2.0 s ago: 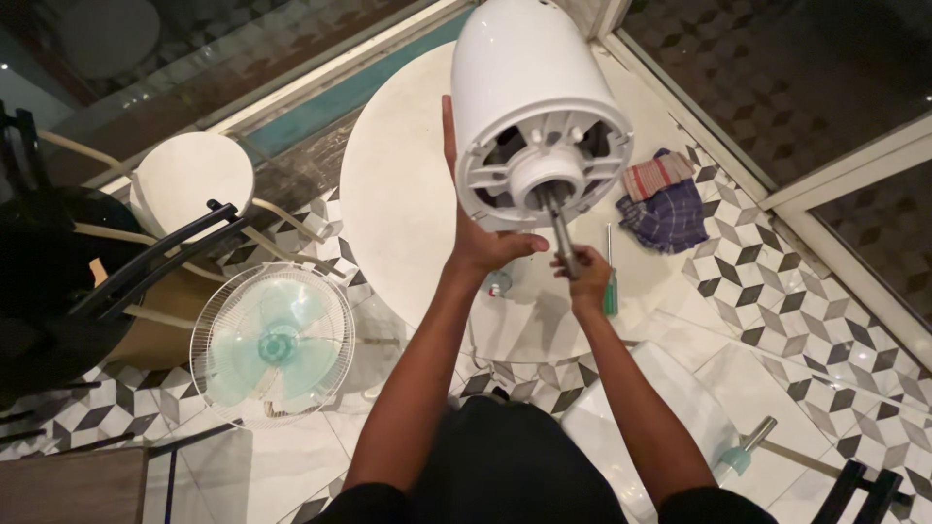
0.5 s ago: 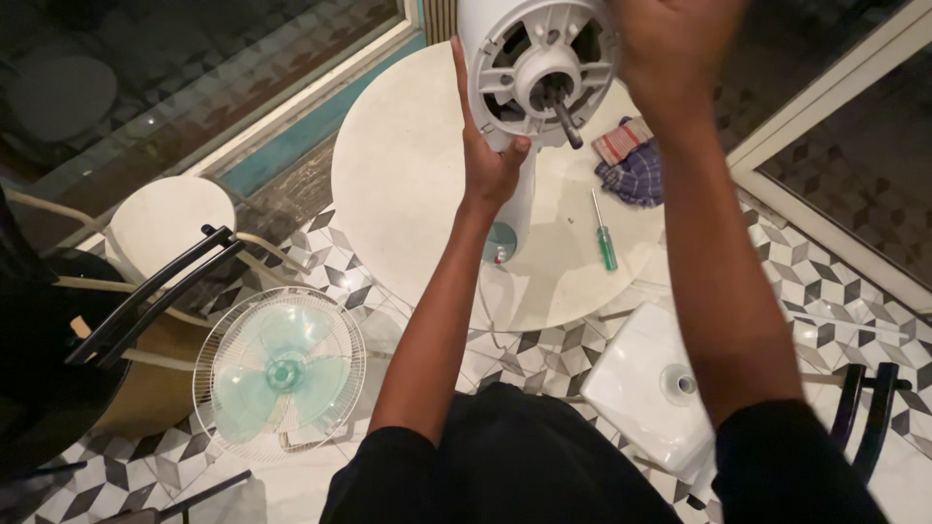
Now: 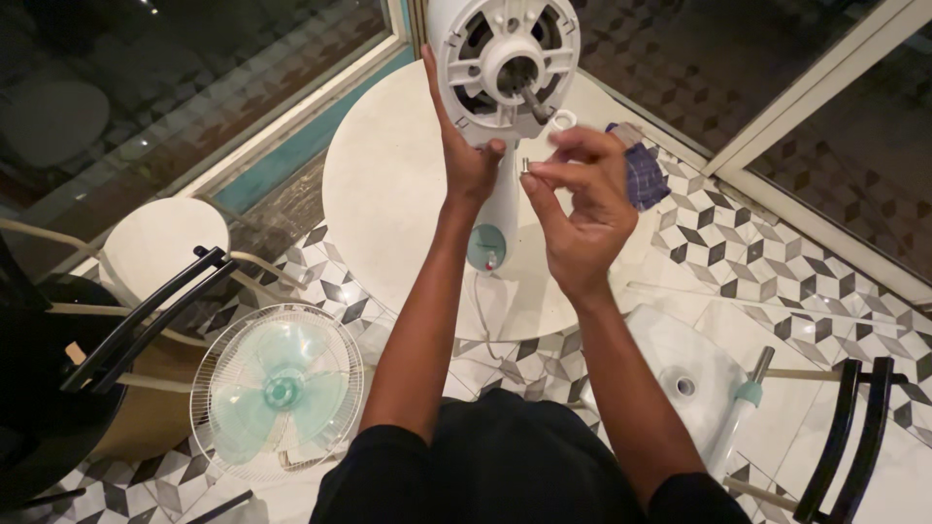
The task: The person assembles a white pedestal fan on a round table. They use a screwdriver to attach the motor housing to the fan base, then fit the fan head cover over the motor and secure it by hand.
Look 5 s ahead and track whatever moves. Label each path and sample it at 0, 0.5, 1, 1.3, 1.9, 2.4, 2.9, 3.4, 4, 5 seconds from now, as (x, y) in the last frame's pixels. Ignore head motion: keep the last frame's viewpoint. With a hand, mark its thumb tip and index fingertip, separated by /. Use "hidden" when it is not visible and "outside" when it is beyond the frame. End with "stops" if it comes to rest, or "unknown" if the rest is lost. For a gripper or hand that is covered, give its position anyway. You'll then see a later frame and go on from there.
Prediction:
white fan motor housing with neck: (504, 58) (499, 51) (505, 45) (504, 39) (505, 34) (515, 36) (523, 44) (529, 38) (530, 43) (542, 46)
small silver screw: (526, 166) (502, 153) (522, 135) (523, 125) (512, 141) (491, 116) (463, 81) (386, 96) hidden (501, 84)
left hand: (500, 149)/(425, 53) (490, 151)/(428, 56) (520, 160)/(428, 62) (525, 139)/(497, 87) (523, 129)/(525, 108) (515, 125)/(516, 108) (476, 82)/(491, 94) (392, 105)/(406, 115) (443, 82)/(450, 43) (496, 95)/(492, 75)
right hand: (524, 175)/(537, 163) (506, 159)/(507, 145) (528, 143)/(531, 129) (527, 139)/(533, 121) (518, 147)/(525, 128) (575, 136)/outside (495, 146)/(523, 14) (496, 111)/(520, 4) (517, 93)/(531, 0) (525, 92)/(542, 5)

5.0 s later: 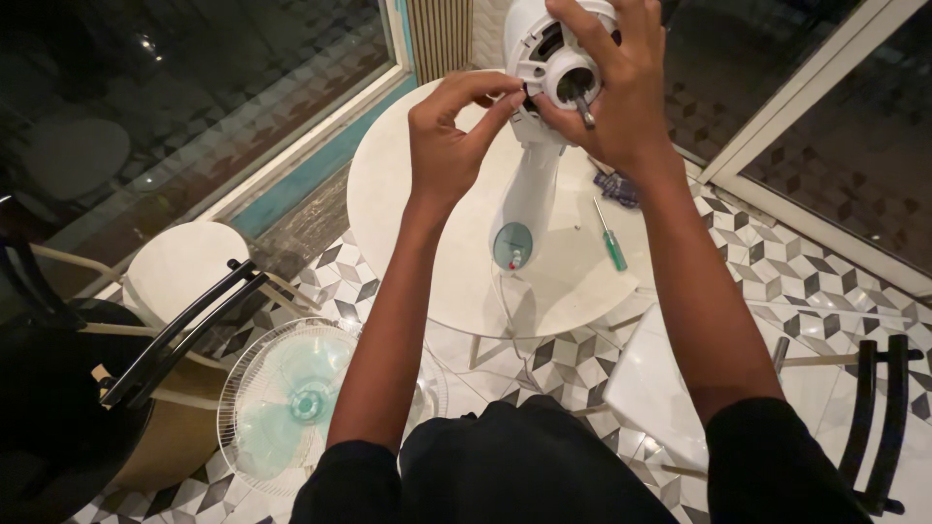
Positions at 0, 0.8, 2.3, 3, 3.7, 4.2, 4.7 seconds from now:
left hand: (520, 100)/(516, 83) (535, 94)/(536, 78) (528, 84)/(528, 5) (517, 100)/(491, 54) (529, 102)/(505, 63) (533, 110)/(498, 70) (539, 109)/(488, 79)
right hand: (544, 98)/(561, 19) (545, 109)/(556, 19) (540, 104)/(548, 19) (535, 100)/(545, 9) (530, 118)/(537, 25) (613, 149)/(660, 62) (602, 251)/(629, 237)

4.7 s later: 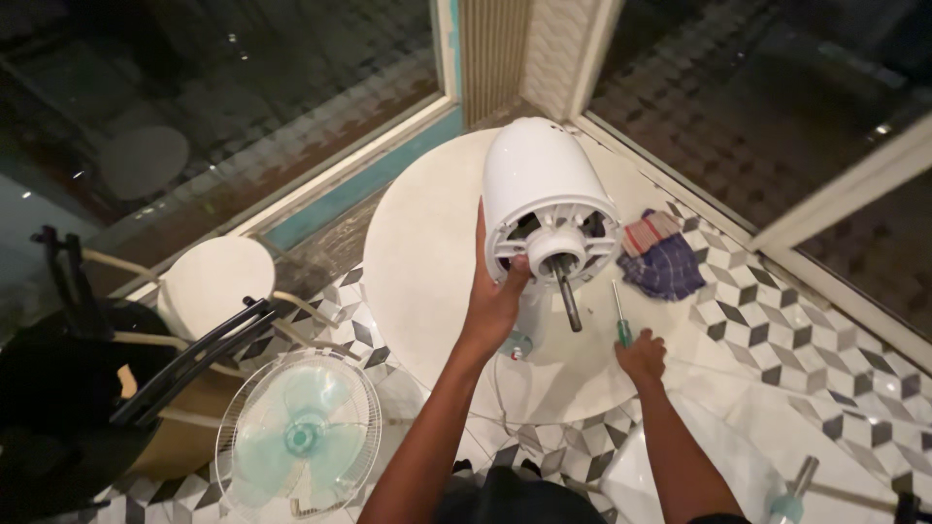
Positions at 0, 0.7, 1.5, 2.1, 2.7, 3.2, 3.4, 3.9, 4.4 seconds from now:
green-handled screwdriver: (622, 320) (675, 275) (618, 360) (608, 349) (587, 349) (596, 368) (595, 367) (615, 358) (615, 353)
left hand: (523, 254)/(486, 199) (496, 275)/(464, 216) (497, 255)/(472, 206) (522, 251)/(473, 206) (514, 254)/(470, 210) (532, 273)/(473, 215) (531, 272)/(471, 215) (545, 266)/(474, 215) (547, 266)/(474, 220)
right hand: (612, 338)/(643, 327) (678, 303)/(683, 299) (646, 399)/(678, 384) (636, 390)/(662, 378) (595, 431)/(604, 410) (605, 439)/(628, 429) (599, 441)/(631, 429) (621, 420)/(668, 403) (627, 424)/(681, 406)

